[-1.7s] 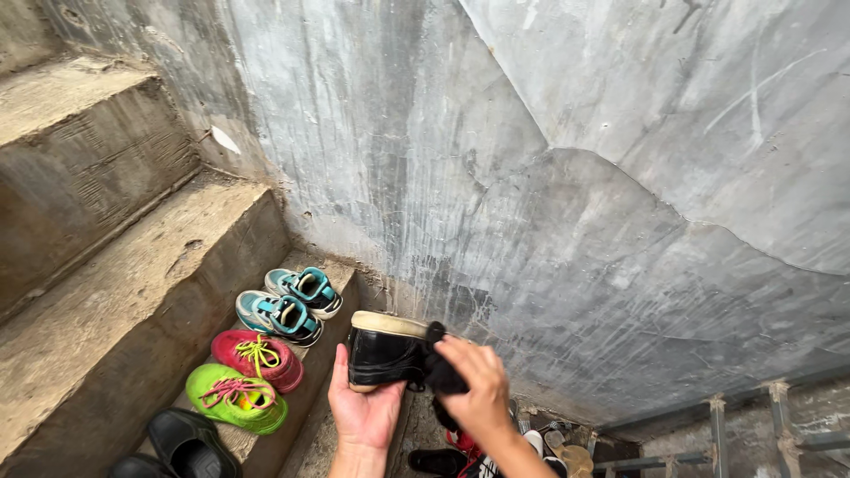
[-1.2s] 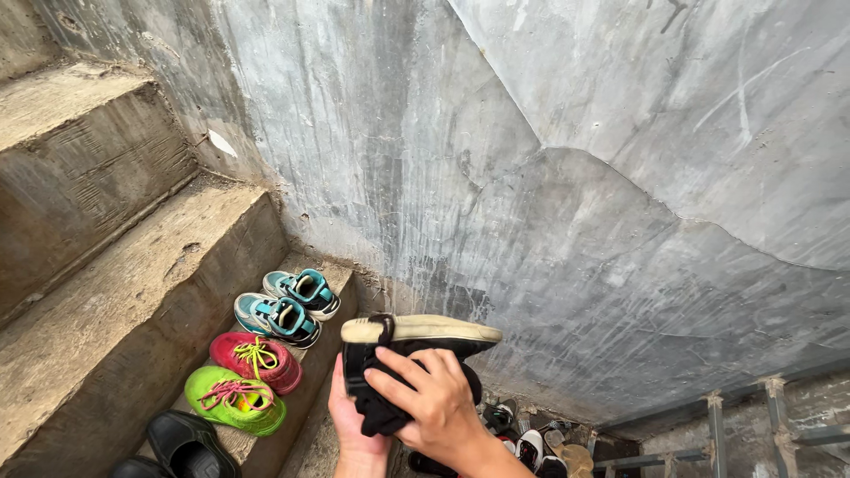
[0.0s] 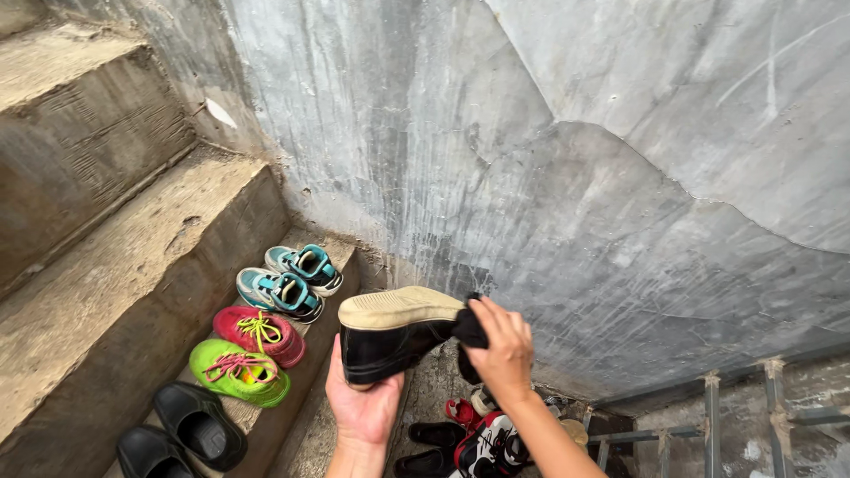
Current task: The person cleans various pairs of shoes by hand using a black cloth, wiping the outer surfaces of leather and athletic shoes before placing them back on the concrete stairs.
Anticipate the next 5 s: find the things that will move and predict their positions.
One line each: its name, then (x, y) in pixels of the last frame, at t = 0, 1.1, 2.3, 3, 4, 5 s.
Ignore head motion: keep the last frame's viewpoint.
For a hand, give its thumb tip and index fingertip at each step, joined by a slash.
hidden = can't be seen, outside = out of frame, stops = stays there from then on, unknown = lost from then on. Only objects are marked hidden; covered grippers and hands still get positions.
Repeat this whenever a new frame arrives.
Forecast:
black leather shoe with cream sole: (398, 332) (378, 354) (444, 364) (401, 351) (393, 349) (239, 447)
black cloth: (469, 332) (443, 353) (509, 332) (466, 313) (445, 339) (351, 421)
left hand: (341, 337)/(364, 315) (323, 360)/(347, 337) (417, 370)/(432, 364) (405, 370)/(408, 353) (427, 383)/(426, 359) (259, 450)/(253, 436)
right hand: (463, 336)/(473, 300) (437, 357)/(445, 319) (495, 321)/(480, 324) (457, 326)/(460, 283) (438, 355)/(435, 317) (342, 380)/(343, 347)

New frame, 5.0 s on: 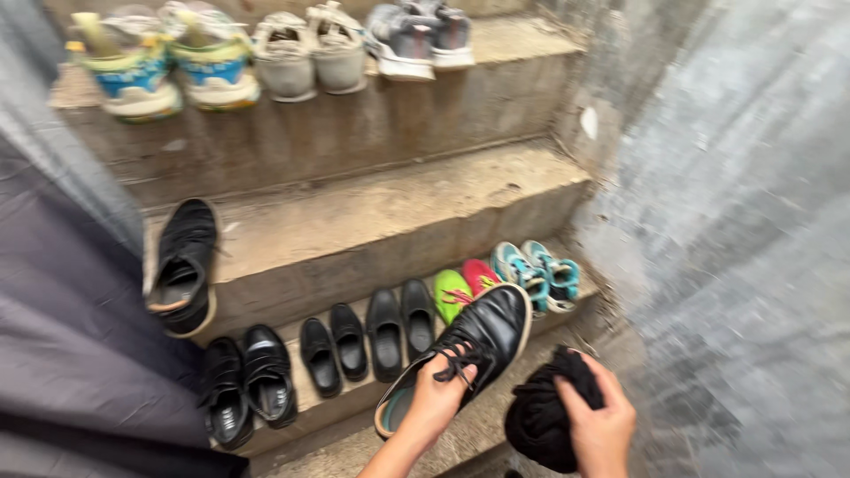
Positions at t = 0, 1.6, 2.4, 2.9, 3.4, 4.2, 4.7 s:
black leather shoe with cream sole: (462, 353) (264, 234) (256, 227) hidden hidden hidden hidden
black cloth: (549, 414) (333, 275) (402, 289) (530, 355) (698, 454) (658, 462) (667, 451)
left hand: (474, 368)/(473, 355) (283, 223)/(272, 227) (268, 211)/(252, 220) unknown
right hand: (566, 379)/(585, 357) (319, 245)/(322, 221) (389, 266)/(395, 242) (540, 320)/(548, 305) (750, 434)/(761, 421) (696, 438)/(719, 430) (708, 463)/(711, 432)

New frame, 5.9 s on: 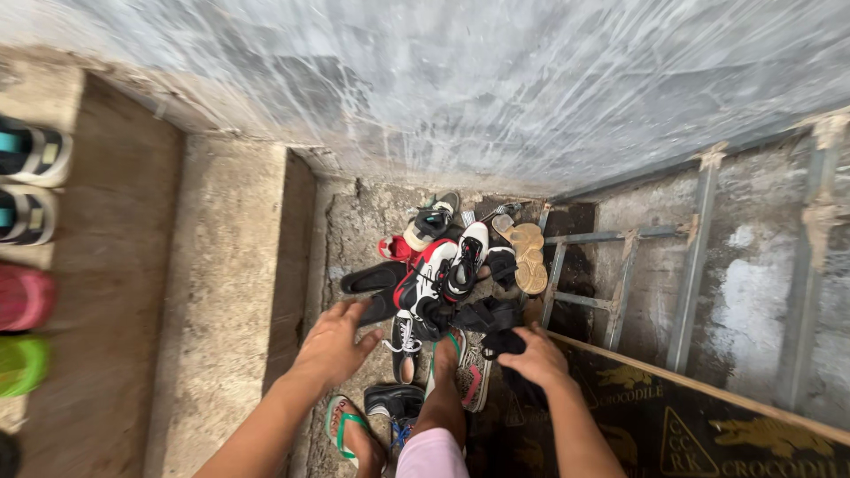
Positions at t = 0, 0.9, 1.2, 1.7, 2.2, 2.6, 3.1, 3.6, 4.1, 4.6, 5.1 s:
black cloth: (513, 361) (501, 323) (513, 333) (493, 352) (480, 376) (413, 410) (360, 451) outside outside hidden hidden
black mesh athletic sneaker: (486, 316) (486, 316) (484, 312) (491, 305) (470, 287) (352, 276) (177, 356) outside outside outside outside
left hand: (381, 332)/(363, 298) (425, 287)/(416, 271) (428, 299)/(420, 287) (417, 315)/(411, 308) (420, 314)/(406, 310) (320, 325)/(329, 311) outside/(187, 391) outside outside outside outside
right hand: (502, 361)/(518, 326) (495, 330)/(495, 301) (501, 336)/(496, 311) (496, 368)/(496, 339) (488, 399)/(481, 353) (437, 414)/(418, 388) (383, 457)/(362, 389) outside unknown

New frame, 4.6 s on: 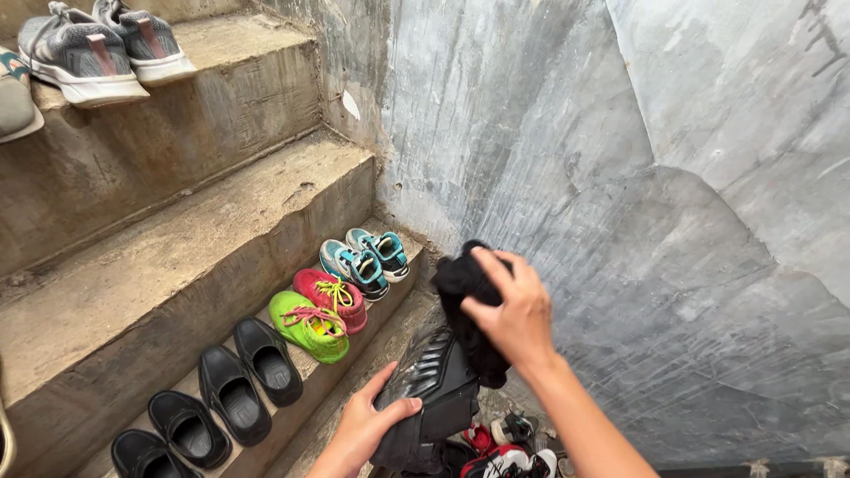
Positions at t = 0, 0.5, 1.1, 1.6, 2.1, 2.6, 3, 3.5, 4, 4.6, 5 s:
black cloth: (471, 303) (409, 327) (507, 258) (426, 292) (378, 361) (439, 273) (366, 366) (399, 279) (391, 269) (393, 280) (409, 333)
black mesh athletic sneaker: (432, 388) (416, 390) (411, 373) (403, 374) (390, 311) (395, 358) (390, 402) (386, 367) (390, 369) (369, 374) (344, 369)
left hand: (414, 405)/(395, 364) (394, 408)/(387, 369) (355, 417)/(380, 387) (368, 399)/(395, 365) (375, 374)/(376, 351) (359, 374)/(373, 352) (361, 372)/(375, 346) (359, 371)/(378, 346) (355, 355)/(410, 362) (328, 340)/(363, 353) (316, 344)/(327, 321)
right hand: (464, 304)/(473, 251) (410, 356)/(410, 296) (503, 259)/(525, 212) (423, 329)/(433, 256) (376, 386)/(350, 332) (436, 294)/(442, 230) (376, 387)/(363, 328) (399, 321)/(404, 248) (387, 287)/(399, 223) (391, 299)/(400, 236) (405, 324)/(409, 288)

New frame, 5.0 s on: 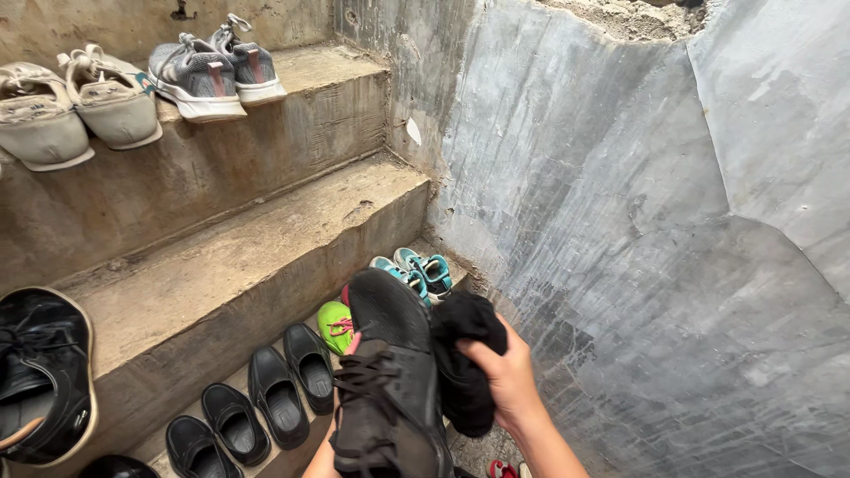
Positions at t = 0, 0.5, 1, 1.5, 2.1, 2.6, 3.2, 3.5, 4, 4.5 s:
black cloth: (465, 356) (449, 291) (473, 351) (431, 320) (415, 342) (489, 355) (460, 358) (475, 348) (509, 299) (454, 315)
black mesh athletic sneaker: (389, 385) (404, 393) (381, 387) (409, 407) (403, 439) (406, 418) (416, 425) (409, 407) stops
left hand: (368, 356)/(379, 336) (379, 352)/(400, 341) (360, 342)/(390, 344) (412, 368)/(398, 342) (418, 379)/(407, 368) (415, 393)/(410, 358) (411, 391)/(406, 356) (396, 375)/(394, 349) (386, 367)/(395, 345) (386, 360)/(398, 338)
right hand: (462, 347)/(467, 312) (452, 300)/(463, 249) (473, 353)/(483, 300) (445, 354)/(432, 286) (423, 371)/(421, 306) (486, 333)/(482, 306) (472, 381)/(448, 314) (482, 361)/(480, 307) (517, 306)/(532, 244) (444, 358)/(454, 271)

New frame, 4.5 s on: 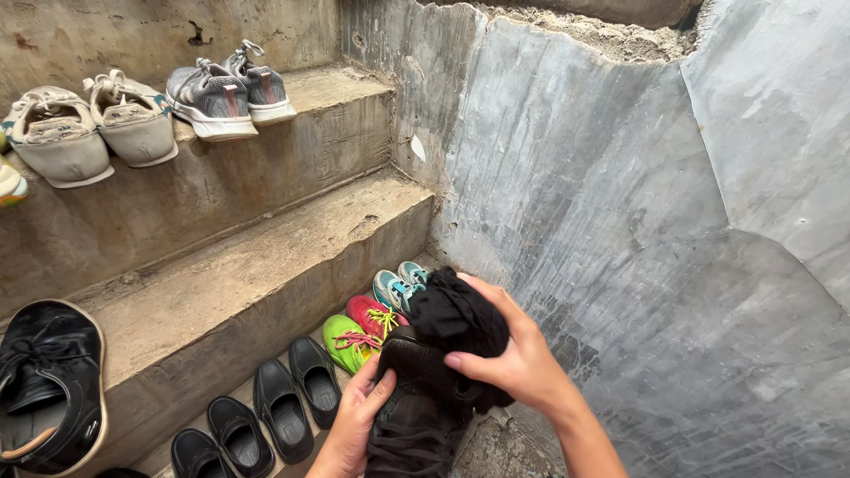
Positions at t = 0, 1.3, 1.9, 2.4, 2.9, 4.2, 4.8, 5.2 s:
black cloth: (458, 325) (468, 391) (502, 307) (442, 354) (450, 329) (427, 400) (404, 377) (469, 390)
black mesh athletic sneaker: (414, 414) (396, 392) (414, 398) (387, 391) (394, 388) (366, 367) (364, 372) (361, 383)
left hand: (392, 371)/(403, 348) (365, 371)/(370, 345) (380, 356)/(398, 354) (350, 339)/(386, 351) (355, 333)/(389, 345) (327, 326)/(349, 324) (333, 332)/(348, 321) (309, 337)/(347, 343)
right hand: (448, 368)/(458, 283) (469, 390)/(468, 337) (507, 318)/(523, 258) (452, 392)/(453, 328) (456, 373)/(461, 301) (449, 448)/(414, 395) (417, 433)/(387, 372) (477, 412)/(453, 350)

